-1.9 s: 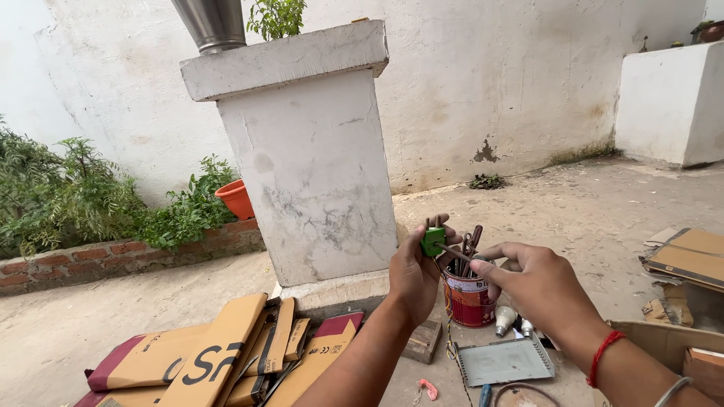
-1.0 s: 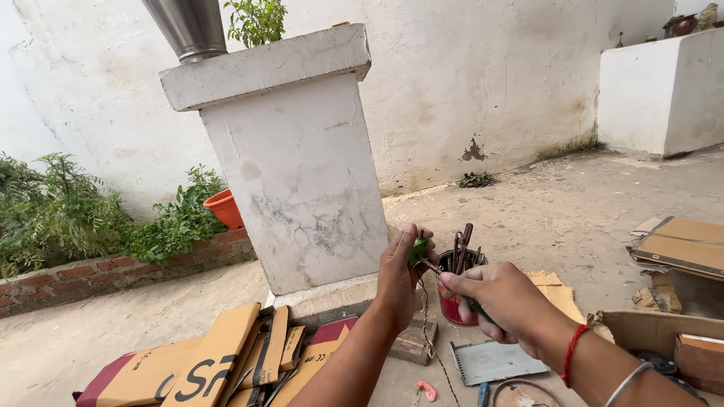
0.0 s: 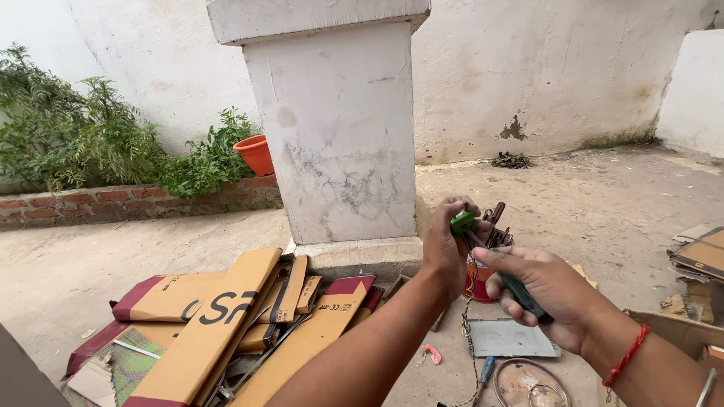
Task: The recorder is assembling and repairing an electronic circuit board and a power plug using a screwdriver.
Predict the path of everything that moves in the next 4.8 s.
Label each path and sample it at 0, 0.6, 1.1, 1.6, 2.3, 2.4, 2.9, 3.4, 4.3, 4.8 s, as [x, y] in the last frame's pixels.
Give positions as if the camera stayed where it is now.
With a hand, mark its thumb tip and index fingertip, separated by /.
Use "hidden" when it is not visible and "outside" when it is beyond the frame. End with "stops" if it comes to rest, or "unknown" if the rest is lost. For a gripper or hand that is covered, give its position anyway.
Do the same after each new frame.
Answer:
green-handled screwdriver: [511, 283] [495, 249] [509, 250] [496, 249] [494, 256] [493, 258] [498, 250] [511, 248] [499, 241] [504, 240]
left hand: [454, 204]/[465, 206] [451, 205]/[461, 209] [454, 201]/[466, 204] [448, 199]/[460, 203] [453, 201]/[464, 208] [451, 200]/[462, 208] [456, 189]/[474, 201] [451, 192]/[467, 199] [451, 190]/[468, 198] [456, 195]/[471, 199]
right hand: [483, 267]/[485, 262] [494, 260]/[506, 251] [509, 270]/[526, 242] [494, 254]/[510, 261] [483, 265]/[499, 260] [488, 257]/[498, 265] [507, 270]/[510, 246] [508, 250]/[510, 254] [509, 254]/[521, 267] [517, 257]/[520, 236]

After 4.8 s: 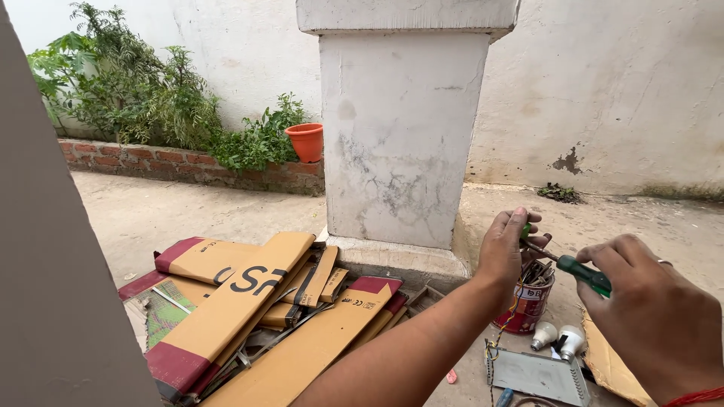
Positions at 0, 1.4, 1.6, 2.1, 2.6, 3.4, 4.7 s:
green two-pin plug with twisted wire: [525, 232] [527, 239] [532, 234] [526, 236] [533, 231] [548, 240] [533, 233]
green-handled screwdriver: [570, 266] [571, 290] [577, 289] [574, 269] [575, 286] [601, 274] [619, 265]
left hand: [521, 211]/[535, 218] [528, 218]/[542, 228] [528, 212]/[542, 221] [522, 214]/[544, 222] [527, 208]/[544, 217] [539, 225]/[563, 226] [529, 227]/[540, 220]
right hand: [582, 286]/[589, 265] [571, 289]/[561, 290] [579, 279]/[568, 298] [578, 285]/[587, 264] [586, 272]/[576, 282] [590, 283]/[606, 272] [612, 279]/[625, 267]

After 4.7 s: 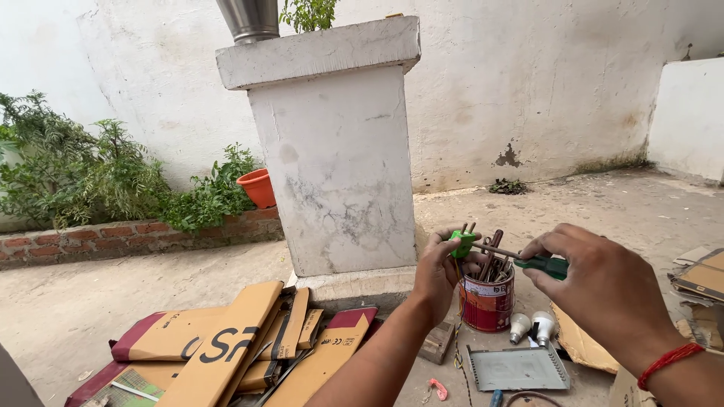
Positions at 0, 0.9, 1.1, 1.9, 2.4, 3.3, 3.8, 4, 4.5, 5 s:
green two-pin plug with twisted wire: [462, 243] [469, 240] [471, 240] [460, 232] [467, 235] [475, 235] [477, 256] [471, 277] [505, 319] [482, 344]
green-handled screwdriver: [528, 261] [512, 258] [511, 256] [502, 269] [506, 270] [525, 291] [512, 291] [515, 307] [573, 335] [525, 366]
left hand: [456, 239]/[465, 230] [463, 240]/[466, 220] [462, 240]/[464, 220] [446, 227]/[462, 212] [451, 230]/[466, 214] [465, 233]/[480, 216] [478, 253]/[484, 247] [471, 272]/[476, 264] [509, 320]/[503, 312] [484, 354]/[478, 340]
right hand: [525, 275]/[534, 261] [503, 267]/[518, 259] [503, 265]/[518, 259] [495, 279]/[509, 271] [496, 280]/[513, 274] [512, 269]/[516, 290] [513, 309]/[524, 293] [514, 325]/[526, 306] [585, 360]/[583, 326] [543, 379]/[539, 360]

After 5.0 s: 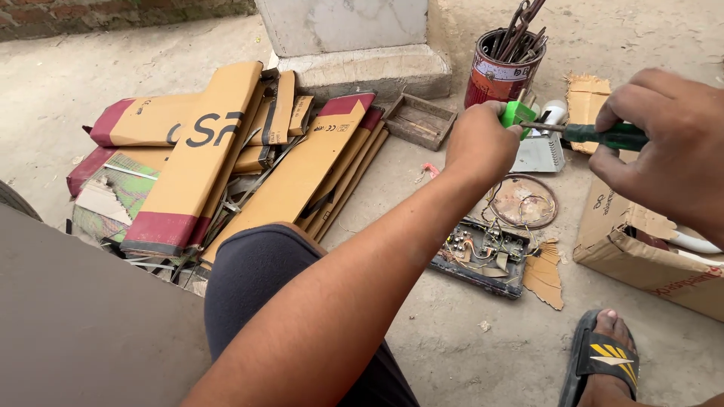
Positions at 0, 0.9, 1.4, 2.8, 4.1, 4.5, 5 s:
green two-pin plug with twisted wire: [519, 118] [471, 125] [508, 132] [514, 106] [462, 55] [484, 55] [495, 64]
green-handled screwdriver: [583, 133] [514, 152] [568, 173] [572, 155] [516, 141] [554, 107] [566, 107]
left hand: [520, 128]/[514, 114] [471, 139]/[465, 111] [507, 146]/[502, 120] [511, 97]/[504, 103] [453, 40]/[475, 50] [468, 34]/[491, 46] [484, 41]/[486, 62]
right hand: [600, 147]/[608, 124] [521, 172]/[540, 156] [560, 179]/[579, 177] [561, 163]/[576, 173] [506, 155]/[521, 141] [540, 124]/[561, 103] [558, 122]/[581, 96]

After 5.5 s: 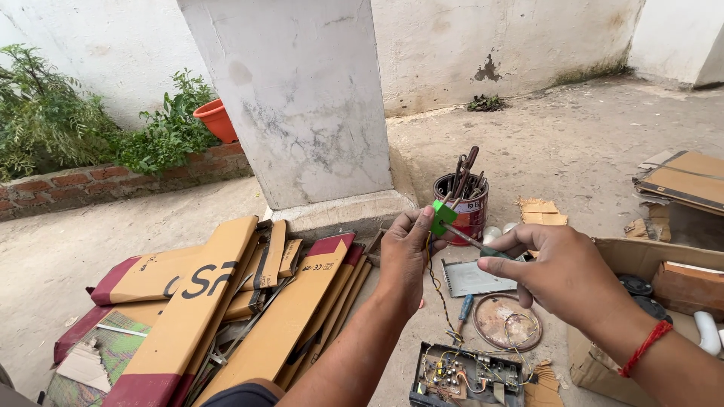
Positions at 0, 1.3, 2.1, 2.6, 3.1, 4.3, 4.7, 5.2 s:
green two-pin plug with twisted wire: [442, 218] [435, 219] [441, 210] [448, 213] [447, 205] [444, 205] [445, 199] [443, 196]
green-handled screwdriver: [488, 251] [485, 245] [483, 242] [490, 241] [495, 250] [475, 230] [496, 243] [489, 239]
left hand: [429, 210]/[435, 217] [448, 233]/[432, 203] [443, 223]/[435, 192] [452, 226]/[444, 192] [447, 219]/[444, 188] [440, 210]/[436, 188] stops
right hand: [484, 265]/[494, 258] [487, 261]/[487, 236] [489, 253]/[495, 237] [495, 253]/[501, 227] [497, 244]/[491, 241] [488, 245]/[488, 226] [494, 236]/[493, 240] [492, 248]/[501, 235]

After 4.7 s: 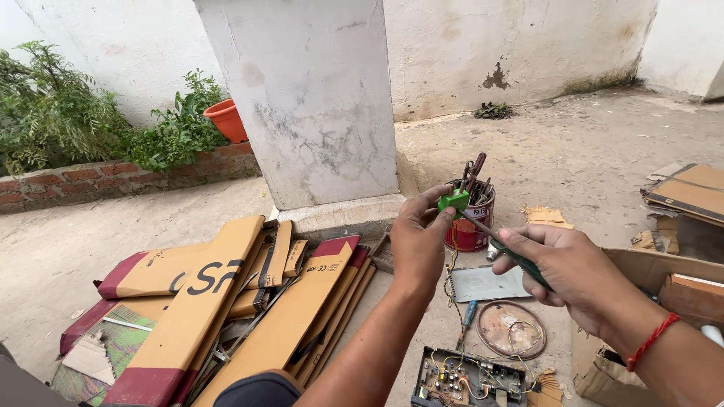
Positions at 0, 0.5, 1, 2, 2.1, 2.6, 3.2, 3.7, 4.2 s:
green two-pin plug with twisted wire: [454, 202] [452, 199] [458, 198] [455, 213] [443, 222] [429, 227] [416, 233] [427, 276] [437, 317]
green-handled screwdriver: [507, 246] [503, 241] [512, 238] [543, 250] [552, 268] [591, 383] [542, 404] stops
left hand: [452, 210]/[449, 188] [452, 208]/[447, 186] [461, 208]/[457, 185] [455, 218]/[452, 198] [442, 222]/[438, 209] unknown
right hand: [503, 240]/[501, 244] [502, 252]/[511, 240] [507, 249]/[523, 235] [536, 263]/[559, 248] [549, 283]/[564, 266] [592, 400]/[594, 387] [549, 391]/[547, 378] [524, 369]/[517, 364] outside/[543, 406]

